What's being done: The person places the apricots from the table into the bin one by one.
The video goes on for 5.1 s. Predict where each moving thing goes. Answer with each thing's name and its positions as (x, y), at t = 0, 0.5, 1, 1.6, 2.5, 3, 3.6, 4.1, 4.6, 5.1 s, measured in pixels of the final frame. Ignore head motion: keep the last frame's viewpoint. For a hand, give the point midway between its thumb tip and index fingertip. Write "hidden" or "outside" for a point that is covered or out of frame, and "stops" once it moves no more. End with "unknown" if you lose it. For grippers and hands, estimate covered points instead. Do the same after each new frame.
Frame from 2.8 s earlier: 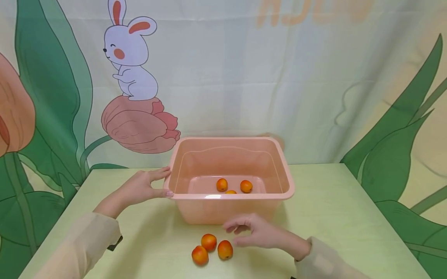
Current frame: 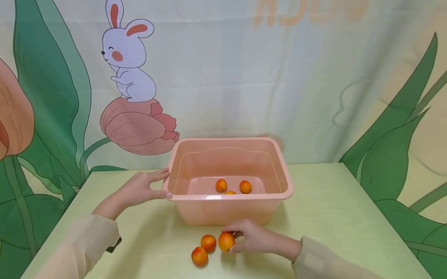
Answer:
orange-red apricot: (226, 241) (225, 234) (226, 218) (224, 198) (224, 166) (225, 158) (228, 149) (231, 151) (231, 156) (230, 163)
right hand: (224, 234) (223, 226) (224, 213) (222, 194) (223, 165) (223, 157) (226, 148) (228, 149) (230, 155) (235, 160)

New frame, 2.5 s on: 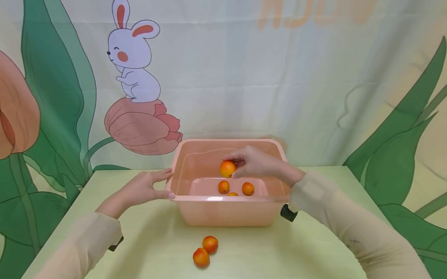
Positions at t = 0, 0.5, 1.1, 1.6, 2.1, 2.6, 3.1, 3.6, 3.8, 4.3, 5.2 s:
orange-red apricot: (228, 168) (228, 160) (231, 151) (234, 153) (234, 157) (233, 164) (233, 171) (232, 175) (233, 177) (234, 178) (239, 190)
right hand: (227, 167) (227, 159) (229, 149) (232, 151) (233, 157) (238, 162) (234, 169) (231, 174) (232, 174) (233, 175) (235, 177)

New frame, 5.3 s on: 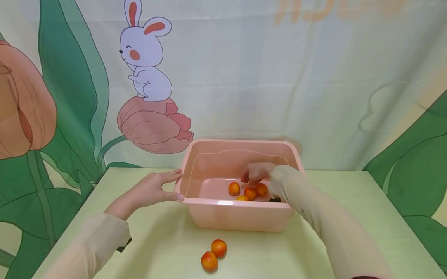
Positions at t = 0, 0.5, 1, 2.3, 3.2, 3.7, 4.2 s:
right hand: (245, 179) (242, 173) (240, 161) (237, 162) (231, 196) (226, 212) (224, 232)

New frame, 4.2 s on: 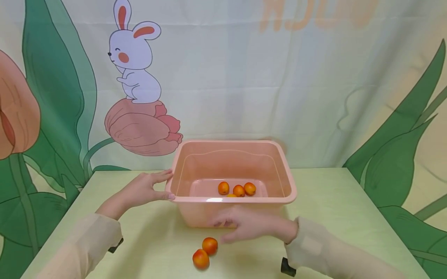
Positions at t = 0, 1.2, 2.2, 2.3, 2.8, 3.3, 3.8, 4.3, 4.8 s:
orange-red apricot: (210, 246) (210, 246) (210, 245) (210, 245) (211, 243) (213, 241) (216, 240) stops
right hand: (214, 227) (210, 235) (208, 238) (208, 238) (209, 236) (211, 234) (213, 234) stops

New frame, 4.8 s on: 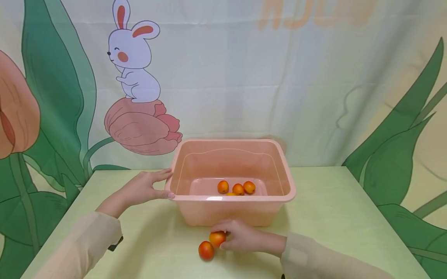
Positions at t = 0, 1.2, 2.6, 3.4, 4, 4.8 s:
orange-red apricot: (217, 239) (215, 225) (216, 169) (219, 156) (227, 152) (228, 157)
right hand: (215, 232) (214, 219) (215, 169) (217, 155) (225, 151) (227, 155)

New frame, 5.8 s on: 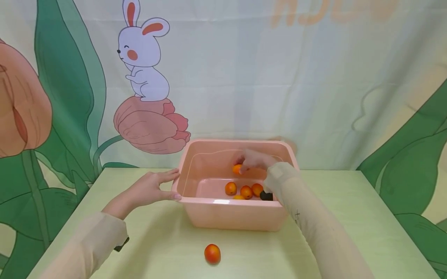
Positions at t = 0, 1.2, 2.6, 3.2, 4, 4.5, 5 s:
orange-red apricot: (239, 169) (243, 182) (244, 191) (244, 191) (244, 191) (244, 191) hidden
right hand: (241, 166) (240, 177) (241, 177) (238, 162) (229, 155) (228, 165) (222, 182)

